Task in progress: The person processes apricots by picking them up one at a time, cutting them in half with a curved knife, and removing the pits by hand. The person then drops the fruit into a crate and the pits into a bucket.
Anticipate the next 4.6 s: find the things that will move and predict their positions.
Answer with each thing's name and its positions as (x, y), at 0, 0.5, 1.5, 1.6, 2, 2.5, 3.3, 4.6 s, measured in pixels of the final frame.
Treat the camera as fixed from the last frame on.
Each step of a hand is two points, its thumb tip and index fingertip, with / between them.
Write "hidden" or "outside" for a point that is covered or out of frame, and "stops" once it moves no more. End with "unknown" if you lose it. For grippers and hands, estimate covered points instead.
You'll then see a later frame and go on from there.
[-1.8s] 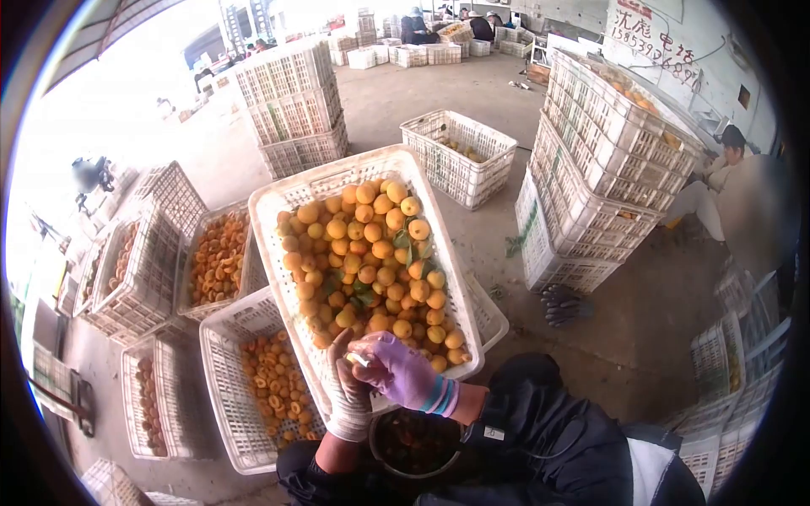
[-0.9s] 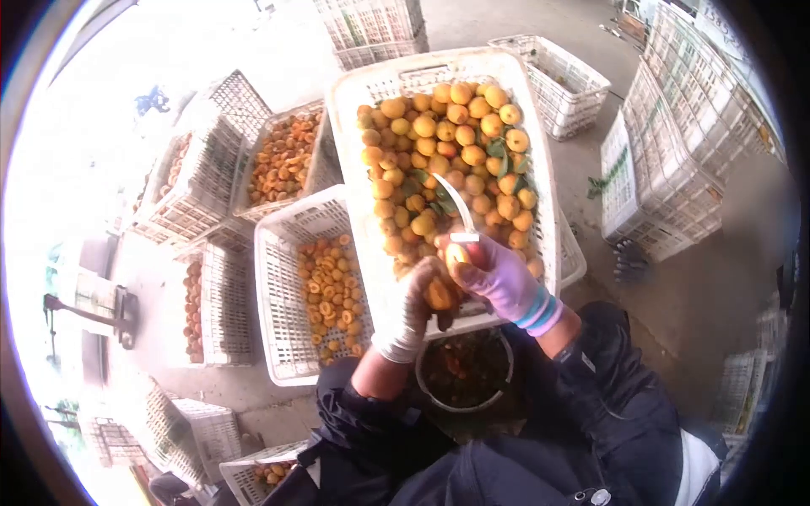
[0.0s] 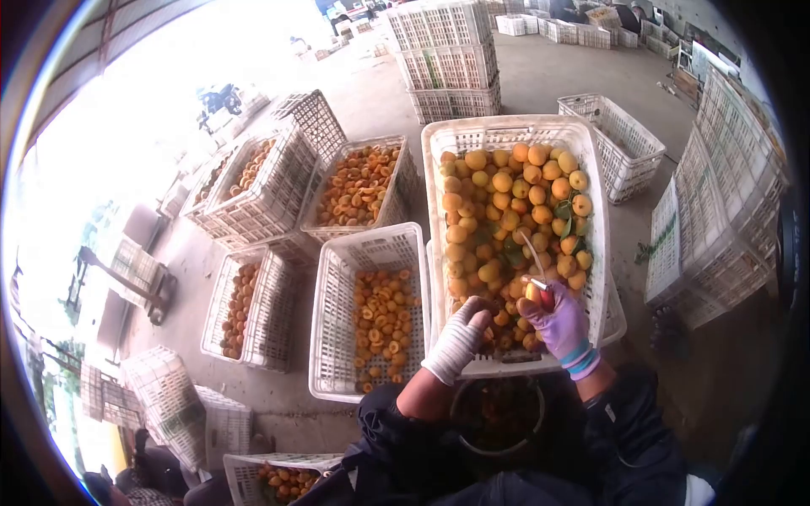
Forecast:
curved knife: (540, 276) (540, 269) (558, 275) (552, 279) (509, 294) (492, 313) (495, 312) (513, 315)
apricot: (532, 292) (396, 309) hidden hidden hidden hidden hidden hidden
apricot: hidden hidden (481, 311) (497, 308) (487, 295) (476, 299) (480, 295) (427, 283)
left hand: (491, 308)/(492, 302) (419, 301)/(396, 280) (495, 313)/(487, 295) (509, 306)/(503, 291) (497, 298)/(489, 272) (487, 304)/(478, 278) (491, 294)/(483, 268) (415, 280)/(444, 265)
right hand: (523, 297)/(530, 278) (542, 282)/(525, 286) (559, 283)/(545, 292) (557, 289)/(542, 298) (515, 307)/(515, 311) (499, 323)/(505, 322) (500, 320)/(511, 320) (512, 329)/(523, 320)

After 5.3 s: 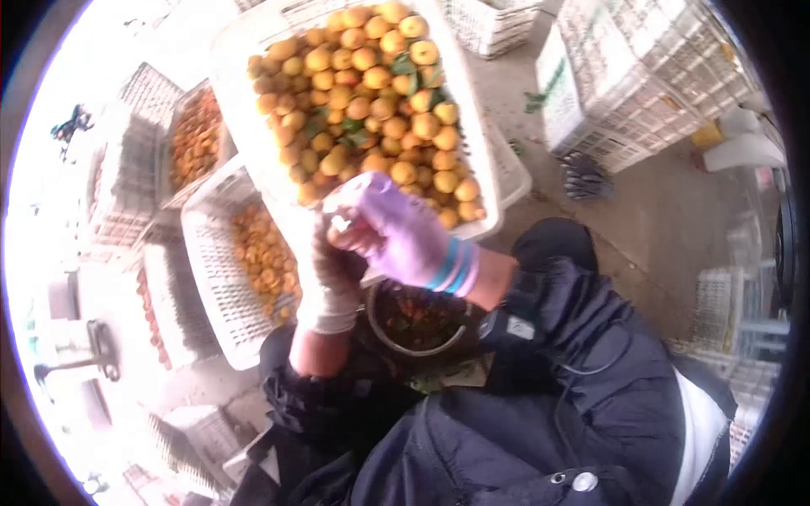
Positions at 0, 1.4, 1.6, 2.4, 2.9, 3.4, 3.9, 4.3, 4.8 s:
curved knife: (339, 223) (363, 158) (361, 165) (366, 159) (415, 196) (372, 204) (413, 98) (470, 78) (471, 105)
apricot: (337, 233) (358, 200) (355, 209) (369, 202) (403, 227) (359, 247) (225, 262) hidden hidden
left hand: (319, 203)/(341, 199) (357, 203)/(339, 185) (378, 217)/(350, 181) (349, 228)/(350, 211) (415, 237)/(399, 206) (384, 253)/(355, 221) (225, 241)/(194, 237) (412, 209)/(423, 179) (399, 188)/(397, 167)
right hand: (338, 229)/(345, 205) (364, 169)/(362, 190) (361, 173)/(366, 196) (370, 166)/(359, 187) (419, 206)/(402, 212) (363, 227)/(363, 221) (414, 89)/(388, 117) (470, 59)/(440, 76) (467, 66)/(449, 85)

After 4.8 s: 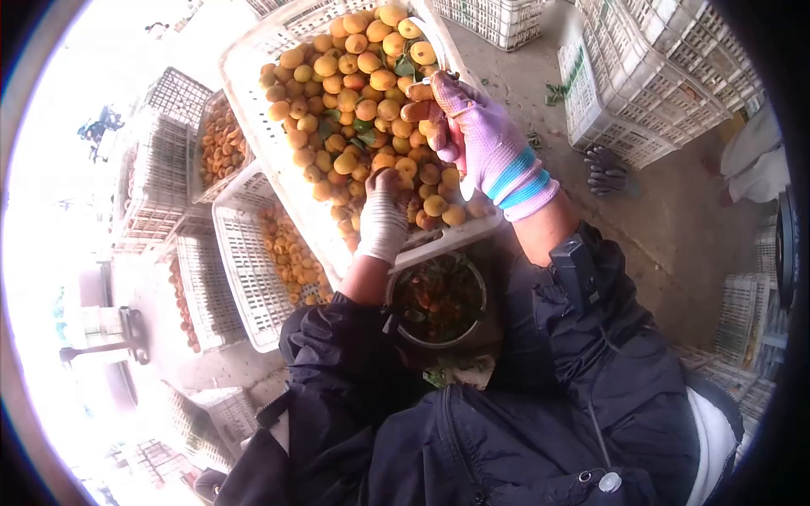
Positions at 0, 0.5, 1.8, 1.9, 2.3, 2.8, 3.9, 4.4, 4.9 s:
curved knife: (451, 108) (348, 170) (334, 191) (335, 191) (338, 198) (339, 200) (350, 199) (344, 198) (334, 203)
apricot: hidden (312, 185) (302, 190) (301, 191) (309, 192) (308, 192) (316, 188) (317, 193) (301, 198)
left hand: (406, 186)/(403, 166) (309, 180)/(303, 160) (304, 191)/(295, 162) (303, 188)/(294, 161) (313, 194)/(301, 166) (308, 192)/(305, 163) (304, 185)/(319, 164) (301, 190)/(327, 175) (281, 197)/(313, 178)
right hand: (441, 70)/(430, 89) (353, 180)/(359, 175) (340, 201)/(354, 196) (341, 201)/(354, 196) (340, 207)/(357, 196) (341, 204)/(357, 195) (354, 206)/(369, 195) (356, 210)/(364, 197) (357, 217)/(364, 209)

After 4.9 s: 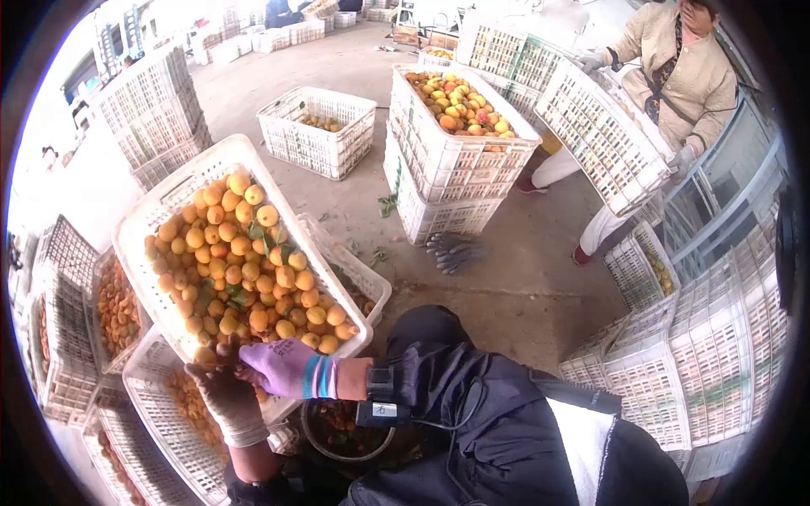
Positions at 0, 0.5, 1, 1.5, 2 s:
curved knife: (233, 358) (226, 324) (228, 331) (221, 350) (216, 356)
apricot: (206, 359) (205, 327) (215, 343) hidden hidden
left hand: (190, 360)/(211, 341) (218, 360)/(215, 330) (222, 360)/(215, 333) (223, 365)/(230, 340) (212, 360)/(231, 344)
right hand: (253, 365)/(256, 357) (236, 344)/(232, 321) (236, 351)/(238, 341) (237, 365)/(236, 351) (238, 379)/(229, 348)

